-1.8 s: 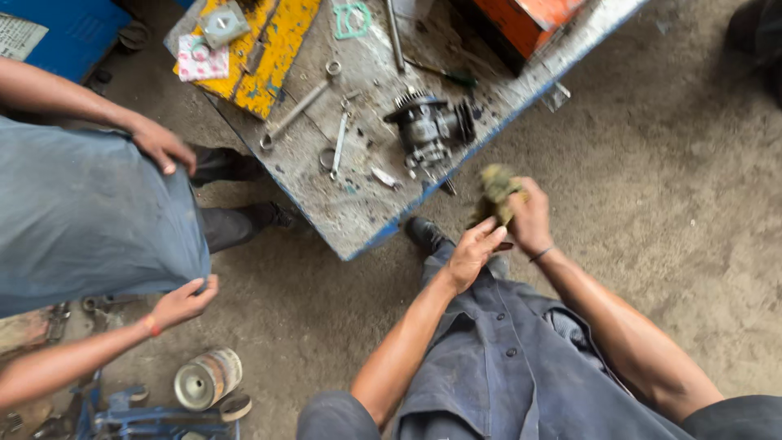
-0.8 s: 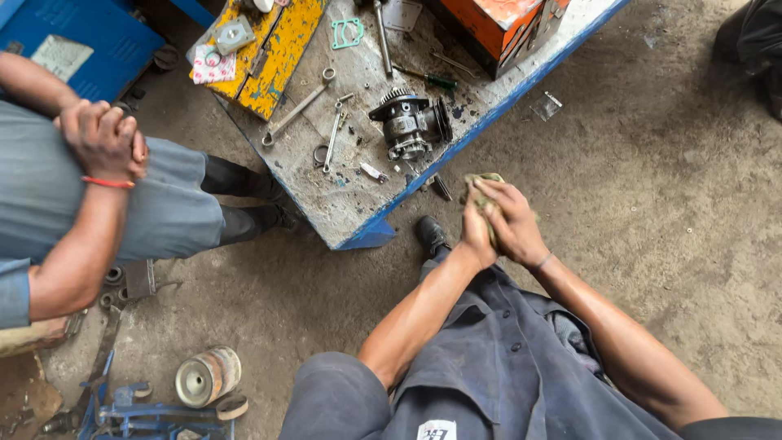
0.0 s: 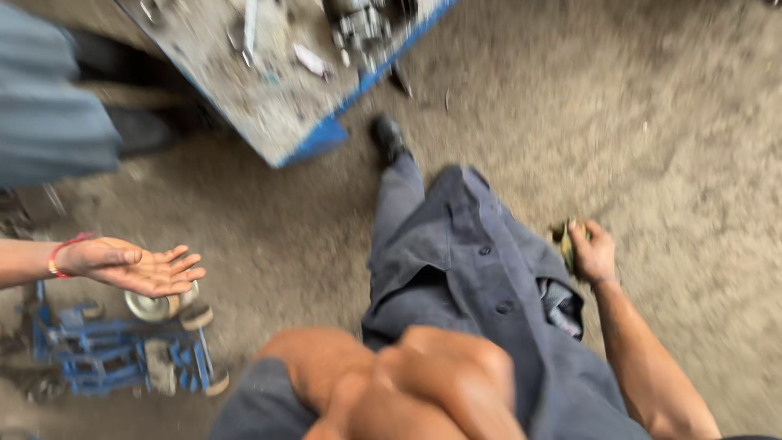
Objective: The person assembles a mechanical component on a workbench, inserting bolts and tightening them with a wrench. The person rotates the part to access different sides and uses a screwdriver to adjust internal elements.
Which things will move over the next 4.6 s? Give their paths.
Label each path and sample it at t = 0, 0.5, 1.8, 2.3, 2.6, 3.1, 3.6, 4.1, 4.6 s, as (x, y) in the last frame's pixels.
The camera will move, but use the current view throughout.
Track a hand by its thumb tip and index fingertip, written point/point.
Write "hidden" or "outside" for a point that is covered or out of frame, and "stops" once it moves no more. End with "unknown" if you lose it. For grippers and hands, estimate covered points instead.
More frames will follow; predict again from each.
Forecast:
dirty olive-green rag: (565, 244) (561, 220) outside hidden hidden hidden hidden hidden hidden
metal compressor housing with gear: (360, 22) (360, 22) (360, 22) (360, 22) (360, 22) (345, 36) (352, 42) (341, 24) (325, 14)
left hand: (466, 432)/(484, 431) (518, 430)/(522, 437) (350, 96)/(351, 93) (351, 117)/(351, 120) (347, 105)/(323, 103) (300, 44)/(283, 52) (315, 68)/(313, 87) (324, 51)/(320, 86) (273, 37)/(302, 75)
right hand: (571, 223)/(574, 229) (562, 198)/(565, 201) outside unknown

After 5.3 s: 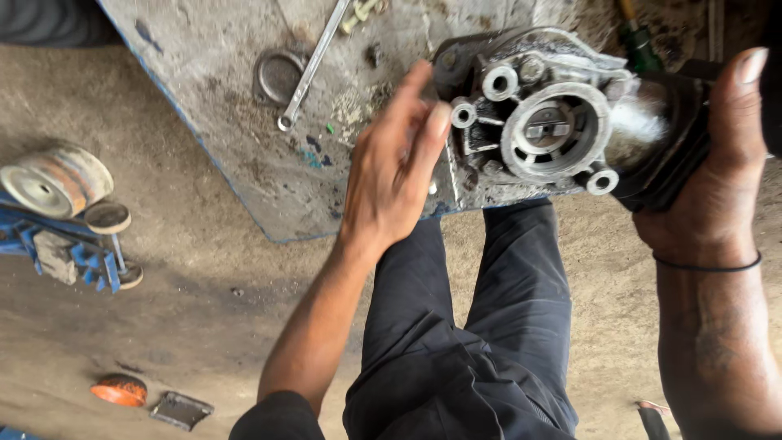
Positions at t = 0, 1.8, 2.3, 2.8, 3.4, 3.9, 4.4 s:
metal compressor housing with gear: (562, 120) hidden (521, 102) (432, 131) (444, 126) (465, 132) (469, 140)
left hand: (432, 124)/(422, 67) (553, 216)/(586, 33) (455, 37)/(435, 3) (316, 131)/(331, 123) (325, 102)/(340, 103) (341, 113)/(355, 118) (354, 136)/(364, 146)

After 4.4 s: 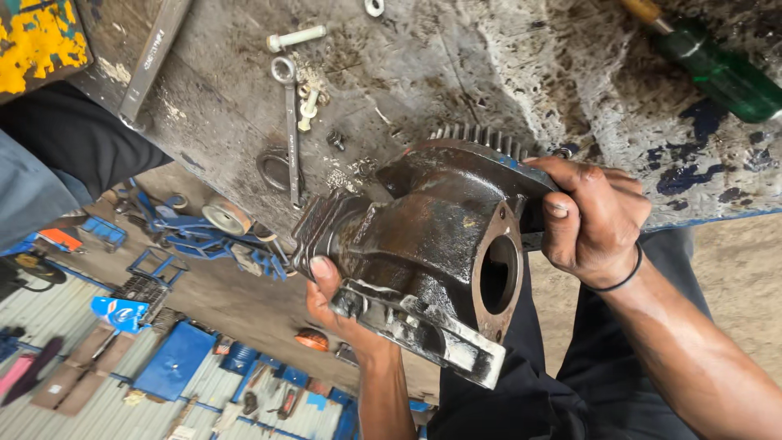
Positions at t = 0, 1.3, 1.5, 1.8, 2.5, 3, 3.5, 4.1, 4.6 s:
metal compressor housing with gear: (422, 251) (462, 258) (461, 260) (459, 259) (425, 255) (426, 252) (418, 253) (410, 247) (416, 257)
green-handled screwdriver: (678, 39) (678, 39) (678, 39) (678, 39) (620, 45) (644, 358) (569, 348) (560, 348) (598, 282)
left hand: (314, 264)/(344, 248) (348, 295)/(376, 276) (351, 293)/(376, 276) (349, 290)/(372, 275) (330, 291)/(366, 274) (330, 278)/(372, 274) (328, 274)/(355, 254) (319, 267)/(354, 249) (320, 262)/(343, 246)
right hand: (547, 184)/(538, 164) (549, 155)/(564, 148) (547, 156)/(562, 149) (545, 158)/(562, 150) (657, 127)/(693, 93) (659, 407)/(674, 378) outside/(597, 365) (578, 425)/(589, 388) (646, 305)/(631, 271)

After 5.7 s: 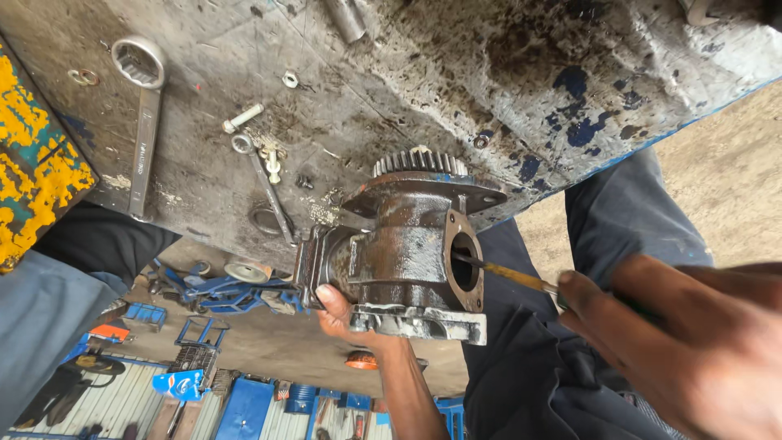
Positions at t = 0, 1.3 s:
green-handled screwdriver: (545, 287) (583, 296)
left hand: (321, 291)/(333, 263) (299, 277)/(321, 242)

